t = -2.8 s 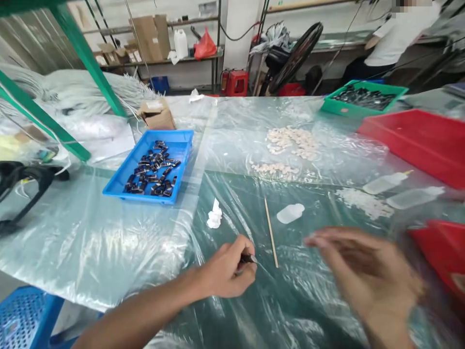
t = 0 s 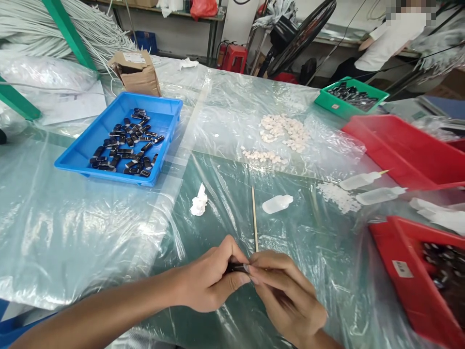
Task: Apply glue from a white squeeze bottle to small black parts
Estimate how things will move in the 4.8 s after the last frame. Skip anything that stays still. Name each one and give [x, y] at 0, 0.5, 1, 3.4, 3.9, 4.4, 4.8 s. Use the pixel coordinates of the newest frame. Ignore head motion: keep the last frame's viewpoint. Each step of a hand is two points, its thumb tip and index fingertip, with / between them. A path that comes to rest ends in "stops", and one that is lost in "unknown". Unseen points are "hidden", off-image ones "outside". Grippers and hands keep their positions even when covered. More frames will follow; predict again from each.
small black plastic part: [238, 268] [240, 272] [232, 260] hidden hidden hidden hidden
left hand: [246, 275]/[244, 274] [250, 281]/[244, 279] [249, 272]/[235, 264] unknown
right hand: [251, 277]/[250, 271] [253, 283]/[254, 273] [271, 269]/[270, 254] outside unknown

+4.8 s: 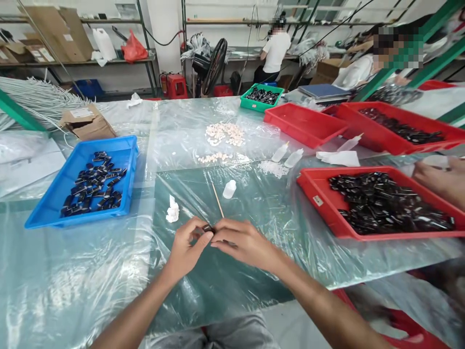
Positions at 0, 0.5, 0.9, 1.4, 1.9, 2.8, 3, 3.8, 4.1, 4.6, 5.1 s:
white squeeze glue bottle: [230, 189] [230, 189] [222, 190] [221, 195] [216, 214] [217, 219] [219, 219] [216, 220] [226, 200] stops
small black plastic part: [209, 230] [197, 223] [196, 222] [196, 222] [189, 219] [193, 220] [193, 220] [191, 220] [191, 221] [190, 222] [191, 215]
left hand: [212, 232]/[212, 232] [201, 227]/[203, 224] [200, 225]/[202, 222] [198, 223]/[200, 219] [191, 220]/[192, 215] [193, 220]/[195, 216] [192, 220]/[196, 215] [192, 221]/[194, 216] [195, 224]/[193, 218] [194, 225]/[198, 217] [195, 222]/[200, 213]
right hand: [216, 242]/[211, 245] [236, 200]/[235, 188] [226, 196]/[226, 186] [222, 202]/[218, 193] [215, 222]/[209, 206] [216, 229]/[212, 211] [217, 228]/[212, 211] [215, 229]/[211, 212] [226, 204]/[223, 195] [227, 204]/[223, 195] [226, 204]/[219, 196]

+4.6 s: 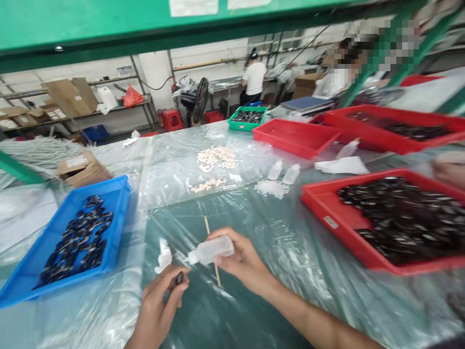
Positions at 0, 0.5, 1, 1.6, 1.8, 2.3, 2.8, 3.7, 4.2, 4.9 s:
white squeeze glue bottle: [214, 250] [209, 253] [209, 257] [208, 269] [206, 279] [212, 252] [210, 258] [211, 272] [212, 285] [215, 280]
left hand: [184, 284]/[187, 272] [182, 280]/[188, 266] [182, 283]/[186, 268] [185, 286]/[185, 268] [185, 287]/[184, 269] [189, 288]/[183, 285] [178, 281]/[185, 272] [179, 282]/[186, 275] [181, 284]/[186, 275] [182, 286]/[190, 280]
right hand: [214, 258]/[210, 243] [213, 259]/[205, 246] [210, 264]/[205, 251] [207, 280]/[200, 263] [205, 291]/[195, 274] [212, 256]/[207, 246] [210, 268]/[206, 252] [210, 282]/[201, 265] [211, 297]/[199, 288] unknown

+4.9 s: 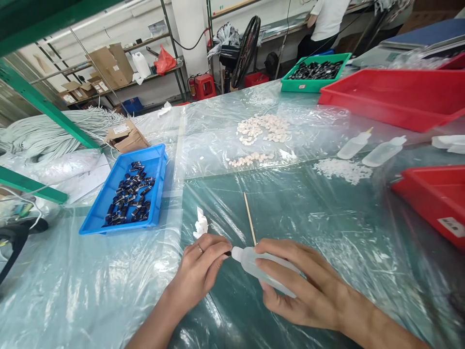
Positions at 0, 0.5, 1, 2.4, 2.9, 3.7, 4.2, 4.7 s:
white squeeze glue bottle: [270, 258] [275, 255] [270, 194] stops
small black plastic part: [227, 253] [227, 253] [228, 251] hidden hidden [234, 258] [244, 259] [220, 248]

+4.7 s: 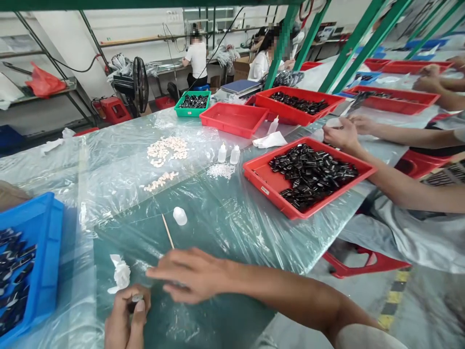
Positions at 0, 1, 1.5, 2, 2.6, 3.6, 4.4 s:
small black plastic part: [135, 302] hidden hidden [146, 320] [151, 310] [149, 318] [152, 326]
right hand: [172, 282]/[151, 274] [225, 173]/[224, 175] [192, 206]/[186, 206] [156, 287]/[158, 280] [154, 306]/[154, 302] [155, 307]/[155, 304] [157, 320]/[159, 317]

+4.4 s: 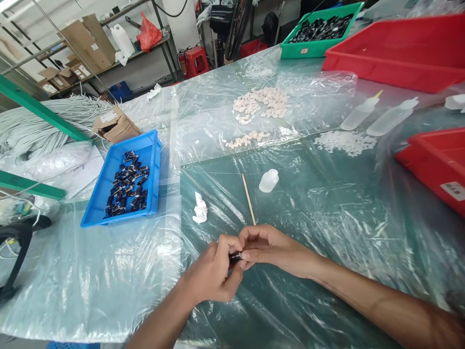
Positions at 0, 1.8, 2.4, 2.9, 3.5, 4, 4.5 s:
white squeeze glue bottle: [268, 181] [268, 181] [268, 181] [268, 181] [265, 183] [248, 220] [260, 216]
small black plastic part: hidden hidden hidden [246, 248] [228, 226] [220, 222] [216, 224]
right hand: [243, 255]/[241, 253] [307, 201]/[309, 201] unknown

